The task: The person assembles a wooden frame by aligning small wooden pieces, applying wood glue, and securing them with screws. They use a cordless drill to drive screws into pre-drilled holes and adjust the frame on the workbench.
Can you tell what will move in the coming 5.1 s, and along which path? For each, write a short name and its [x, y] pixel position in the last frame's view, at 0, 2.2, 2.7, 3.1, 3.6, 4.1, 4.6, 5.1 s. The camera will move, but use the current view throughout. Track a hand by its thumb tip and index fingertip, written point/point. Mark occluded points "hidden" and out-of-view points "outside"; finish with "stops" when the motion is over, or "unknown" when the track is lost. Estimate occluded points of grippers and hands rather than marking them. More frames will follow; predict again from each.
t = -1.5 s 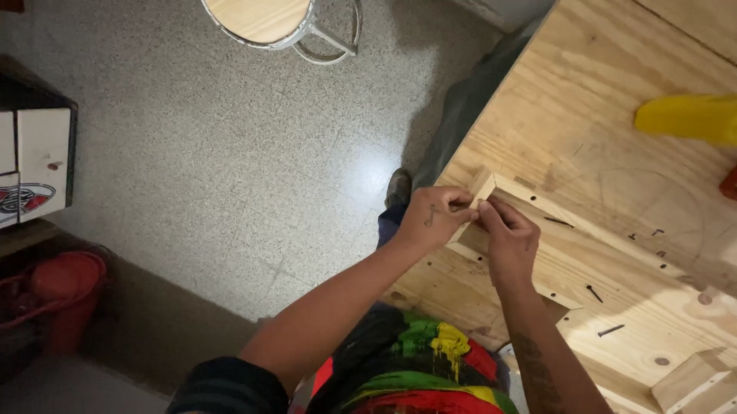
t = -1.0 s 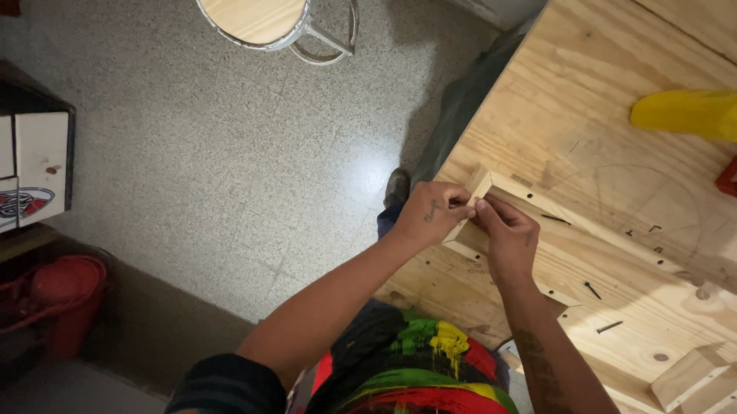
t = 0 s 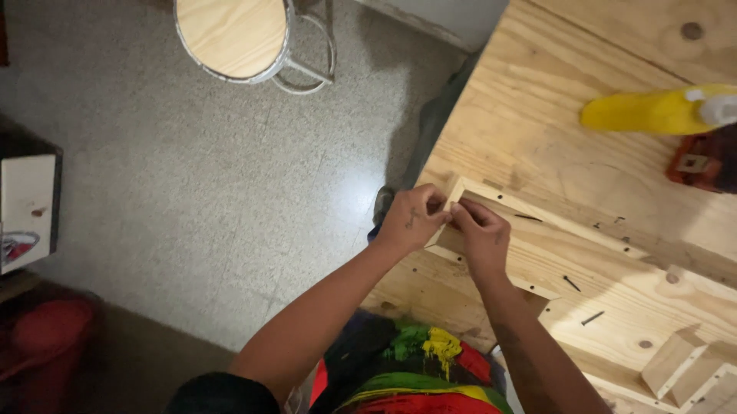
short mitered wooden piece: [446, 209] [448, 234] [448, 234] [448, 234] [440, 216] [443, 203] [444, 197] [444, 195]
left hand: [453, 211]/[446, 203] outside outside outside/[522, 378] [442, 229]/[428, 194] [441, 210]/[438, 180] [441, 203]/[441, 177] [445, 200]/[444, 197]
right hand: [445, 205]/[450, 199] [564, 359]/[567, 313] outside [544, 385]/[523, 362] [477, 306]/[469, 297] [459, 202]/[458, 197] [441, 189]/[450, 187] [442, 186]/[452, 185]

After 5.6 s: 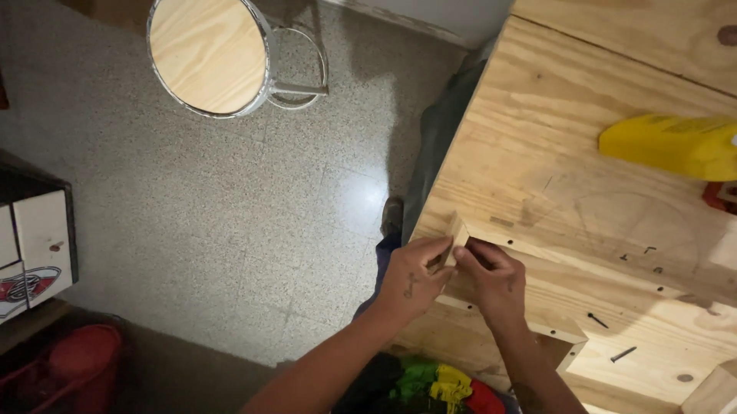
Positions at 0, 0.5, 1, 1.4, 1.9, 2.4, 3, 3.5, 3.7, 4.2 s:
short mitered wooden piece: [454, 244] [454, 247] [451, 257] [452, 259] [449, 258] stops
short mitered wooden piece: [719, 391] [719, 391] [719, 391] [719, 391] [719, 391] [719, 391] [719, 391] outside outside outside
left hand: [457, 262]/[453, 244] [455, 264]/[452, 233] [461, 269]/[454, 238] [463, 276]/[460, 243] [461, 272]/[457, 236] [460, 270]/[449, 231] [494, 369]/[461, 351] outside outside outside
right hand: [452, 251]/[460, 246] [453, 248]/[459, 243] [452, 251]/[461, 246] [455, 255]/[459, 247] [521, 382]/[518, 363] outside outside outside outside outside

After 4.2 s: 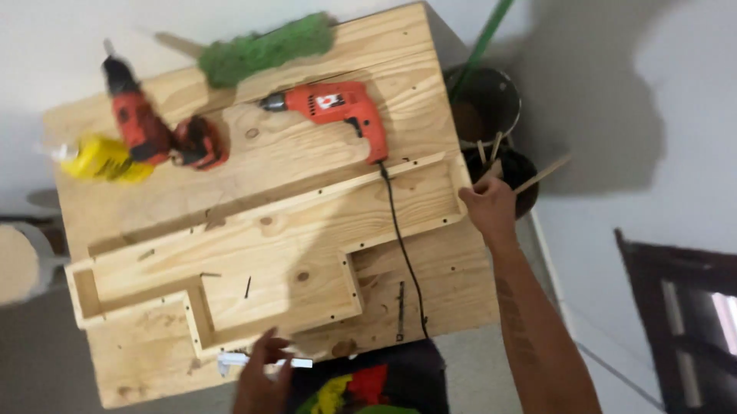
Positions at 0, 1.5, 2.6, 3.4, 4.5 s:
short mitered wooden piece: [489, 176] [452, 182] [455, 182] [456, 175] [453, 184]
left hand: [288, 357]/[273, 327] [441, 156]/[448, 158] [450, 155]/[451, 148] [444, 143]/[450, 140] [390, 241]/[383, 220]
right hand: [464, 191]/[476, 199] [474, 203]/[472, 197] [463, 201]/[465, 195] [467, 190]/[466, 183] [450, 202]/[460, 198]

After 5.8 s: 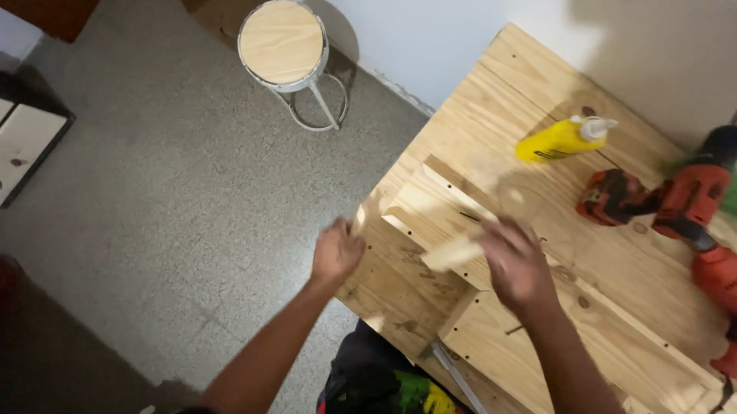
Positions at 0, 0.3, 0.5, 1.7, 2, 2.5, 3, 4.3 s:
short mitered wooden piece: [364, 216] [364, 262] [363, 256] [351, 273] [351, 273] [351, 273] [351, 273] hidden
short mitered wooden piece: [454, 252] [399, 192] [399, 195] [403, 189] stops
left hand: [363, 236]/[355, 233] [365, 274]/[355, 263] [364, 252]/[352, 236] [380, 212]/[385, 202] [378, 217]/[385, 206] [379, 221]/[384, 214] [382, 218]/[390, 203] [450, 320]/[457, 306]
right hand: [484, 249]/[473, 242] [414, 178]/[405, 176] [411, 180]/[404, 184] [422, 171]/[415, 155] [424, 170]/[416, 154] [424, 172]/[417, 157] [425, 173]/[417, 154] [533, 393]/[536, 373]

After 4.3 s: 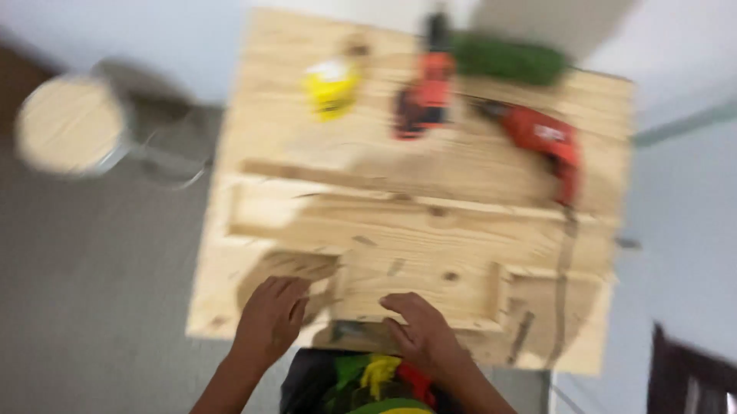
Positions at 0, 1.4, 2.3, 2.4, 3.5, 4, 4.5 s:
short mitered wooden piece: hidden [586, 255] [597, 259] [593, 257] [222, 178] [220, 203] [233, 196]
short mitered wooden piece: [235, 207] [235, 207] [235, 207] [235, 207] [235, 207] [284, 235] [340, 268]
left hand: [306, 299]/[310, 283] [620, 238]/[630, 233] [650, 240]/[653, 237] [650, 244]/[655, 237] [222, 197]/[217, 199] [221, 237]/[206, 224] [226, 213]/[229, 205]
right hand: [387, 323]/[384, 304] [623, 293]/[629, 285] [607, 295]/[619, 288] [604, 295]/[615, 287] [422, 296]/[421, 288] [238, 241]/[252, 218] [312, 258]/[317, 257]

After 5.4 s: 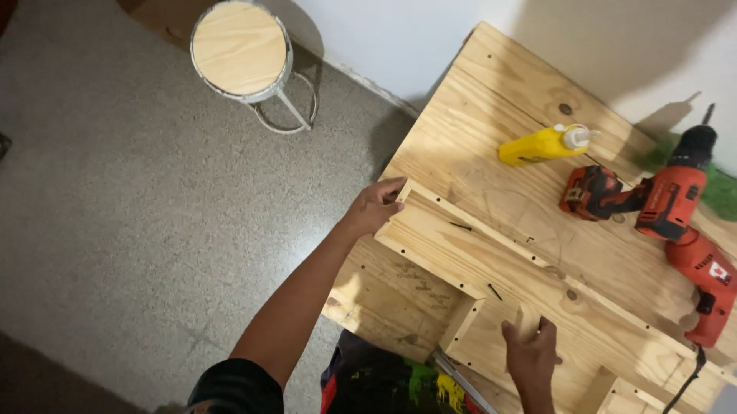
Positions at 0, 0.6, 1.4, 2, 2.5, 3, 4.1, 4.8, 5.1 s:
short mitered wooden piece: [526, 325] [524, 322] hidden hidden [474, 288] stops
left hand: [405, 204]/[405, 177] [408, 206]/[408, 175] [385, 225]/[378, 212] [386, 218]/[384, 209] [386, 219]/[386, 213] [386, 217]/[385, 209] [387, 219]/[363, 209] [385, 224]/[367, 223] [386, 224]/[371, 225]
right hand: [507, 322]/[526, 322] [506, 324]/[538, 315] [424, 204]/[433, 195] [403, 188]/[411, 176] [402, 189]/[403, 174] stops

